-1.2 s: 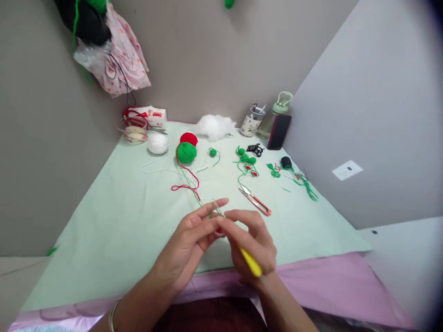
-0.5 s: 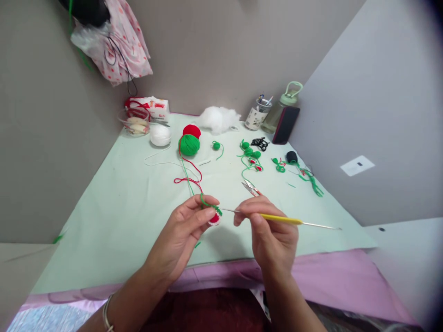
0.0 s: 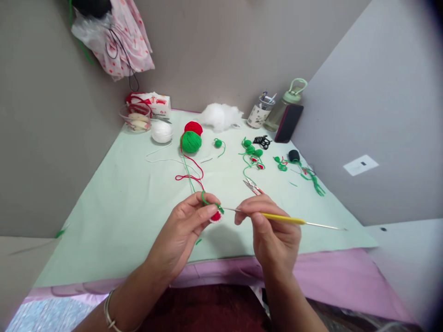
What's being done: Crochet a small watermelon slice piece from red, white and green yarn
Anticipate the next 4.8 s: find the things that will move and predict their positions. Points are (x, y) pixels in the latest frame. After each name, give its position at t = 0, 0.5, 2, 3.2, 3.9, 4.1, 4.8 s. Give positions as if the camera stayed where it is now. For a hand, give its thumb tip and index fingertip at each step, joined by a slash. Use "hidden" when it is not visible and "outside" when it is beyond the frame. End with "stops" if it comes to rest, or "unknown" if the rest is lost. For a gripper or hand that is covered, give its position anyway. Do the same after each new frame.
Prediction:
yellow-handled crochet hook: (281, 219) (283, 219) (286, 240) (270, 206) (285, 258) (280, 261) (281, 217)
crocheted watermelon piece: (217, 214) (216, 215) (218, 218) (229, 211) (222, 213) (223, 213) (225, 219)
left hand: (219, 204)/(216, 204) (221, 203)/(217, 208) (224, 204)/(219, 209) (229, 207)/(217, 178) (223, 209)/(213, 181) (222, 209)/(211, 181) (229, 216)/(222, 189)
right hand: (253, 212)/(242, 213) (253, 212)/(244, 212) (248, 224)/(239, 222) (249, 203)/(246, 201) (242, 231)/(229, 227) (242, 232)/(228, 227) (253, 213)/(242, 215)

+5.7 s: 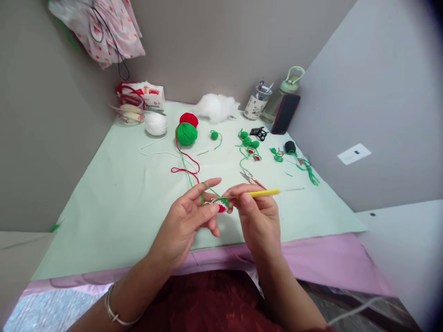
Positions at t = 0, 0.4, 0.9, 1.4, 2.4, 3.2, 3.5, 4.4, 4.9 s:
yellow-handled crochet hook: (262, 194) (273, 196) (282, 229) (277, 212) (268, 205) (266, 197) (276, 201) (272, 201) (269, 200)
crocheted watermelon piece: (223, 206) (220, 206) (220, 205) (221, 206) (224, 206) (221, 205) (214, 201) (215, 204) (215, 205)
left hand: (225, 202)/(221, 181) (222, 202)/(219, 183) (223, 202)/(214, 178) (220, 202)/(213, 179) (231, 208)/(221, 179) (225, 201)/(222, 184) (217, 195)/(216, 192) (219, 197)/(218, 195) (218, 196)/(216, 197)
right hand: (240, 193)/(230, 195) (249, 197)/(236, 200) (241, 217)/(231, 211) (244, 207)/(232, 206) (236, 203)/(227, 200) (243, 195)/(235, 194) (249, 194)/(239, 192) (245, 196)/(235, 196) (243, 197)/(234, 197)

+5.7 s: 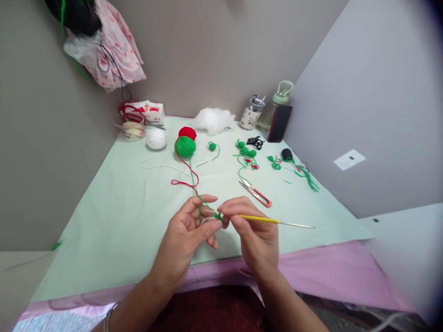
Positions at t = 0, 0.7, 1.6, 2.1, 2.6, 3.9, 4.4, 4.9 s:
yellow-handled crochet hook: (259, 219) (270, 206) (240, 267) (258, 226) (253, 209) (273, 221) (268, 230) (247, 243)
left hand: (226, 218)/(218, 200) (217, 212)/(214, 197) (222, 216)/(216, 194) (220, 213)/(212, 192) (221, 214)/(219, 195) (215, 212)/(215, 195) (218, 212)/(218, 195) (219, 209)/(220, 194)
right hand: (231, 216)/(224, 214) (249, 207)/(237, 213) (223, 231)/(211, 225) (226, 220)/(215, 213) (233, 207)/(224, 207) (242, 216)/(228, 219) (237, 218)/(223, 215) (230, 217)/(217, 213)

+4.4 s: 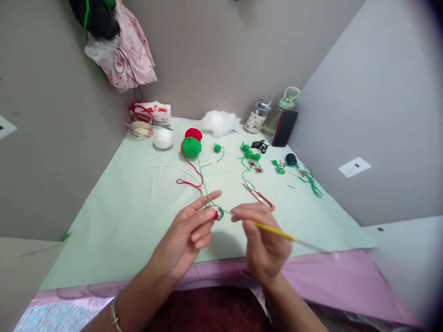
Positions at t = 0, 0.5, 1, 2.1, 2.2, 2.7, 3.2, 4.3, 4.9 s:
yellow-handled crochet hook: (273, 231) (251, 242) (261, 204) (267, 216) (267, 233) (231, 246) (214, 196) (202, 198) (200, 199)
crocheted watermelon piece: (217, 213) (216, 214) (227, 214) (230, 215) (228, 216) (220, 206) (215, 180) (204, 184) (204, 183)
red thread snips: (260, 196) (260, 196) (260, 196) (260, 196) (260, 196) (260, 196) (260, 196) (251, 186) (218, 185)
left hand: (223, 211)/(223, 195) (224, 208)/(225, 194) (226, 212)/(224, 196) (230, 210)/(223, 189) (230, 209)/(222, 189) (226, 197)/(222, 196) (222, 169)/(218, 172) (208, 173)/(205, 175) (209, 174)/(206, 177)
right hand: (242, 218)/(229, 214) (234, 216)/(223, 212) (241, 203)/(231, 204) (240, 209)/(233, 204) (236, 217)/(229, 209) (225, 221)/(210, 213) (216, 186)/(206, 175) (255, 185)/(249, 192) (216, 188)/(211, 195)

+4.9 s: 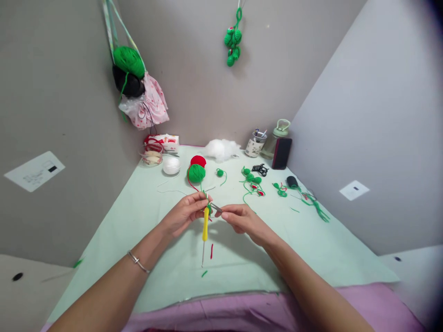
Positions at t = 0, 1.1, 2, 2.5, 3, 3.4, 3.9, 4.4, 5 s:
yellow-handled crochet hook: (206, 225) (205, 226) (261, 242) (273, 230) (265, 226) (259, 235) (257, 236) (258, 236) (257, 223)
crocheted watermelon piece: (209, 209) (209, 211) (231, 237) (268, 244) (249, 235) (237, 241) (230, 237) (229, 239) (226, 237)
red thread snips: (221, 211) (262, 193) (244, 215) stops
left hand: (213, 201)/(211, 203) (212, 203)/(211, 204) (228, 228)/(225, 224) (210, 237)/(211, 233) (166, 209)/(178, 204) (189, 204)/(213, 237) (232, 229)/(229, 210) (229, 234)/(221, 208) (227, 231)/(221, 208)
right hand: (220, 214)/(216, 220) (266, 195)/(256, 196) (239, 232)/(227, 224) (269, 235)/(272, 233) (251, 225)/(253, 225) (242, 230)/(242, 225) (233, 230)/(233, 227) (238, 231)/(232, 229) (247, 221)/(237, 229)

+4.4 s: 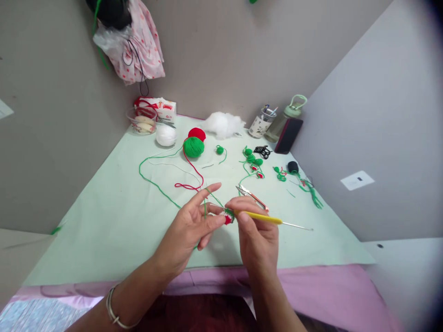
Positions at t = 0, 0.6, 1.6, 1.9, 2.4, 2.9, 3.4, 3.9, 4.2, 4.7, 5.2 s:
yellow-handled crochet hook: (263, 218) (264, 204) (266, 223) (273, 235) (267, 206) (284, 249) (280, 245) (279, 222) (251, 253) (269, 216) (278, 236)
crocheted watermelon piece: (228, 218) (225, 216) (221, 214) (217, 213) (223, 217) (218, 216) (217, 216) (217, 215) (218, 212) (225, 215) (219, 214)
left hand: (230, 213)/(221, 185) (227, 210)/(221, 185) (226, 210)/(220, 186) (223, 207)/(225, 195) (225, 210)/(226, 194) (224, 214)/(222, 193) (224, 216)/(221, 195) (221, 210)/(220, 192) (227, 211)/(223, 191) (228, 211)/(227, 195) (222, 212)/(222, 194)
right hand: (239, 211)/(233, 208) (252, 201)/(238, 208) (236, 212)/(225, 210) (240, 219)/(229, 214) (251, 205)/(238, 209) (247, 233)/(234, 230) (246, 229)/(232, 225) (250, 217)/(239, 214) (228, 222)/(221, 214) (244, 209)/(235, 207) (246, 224)/(234, 219)

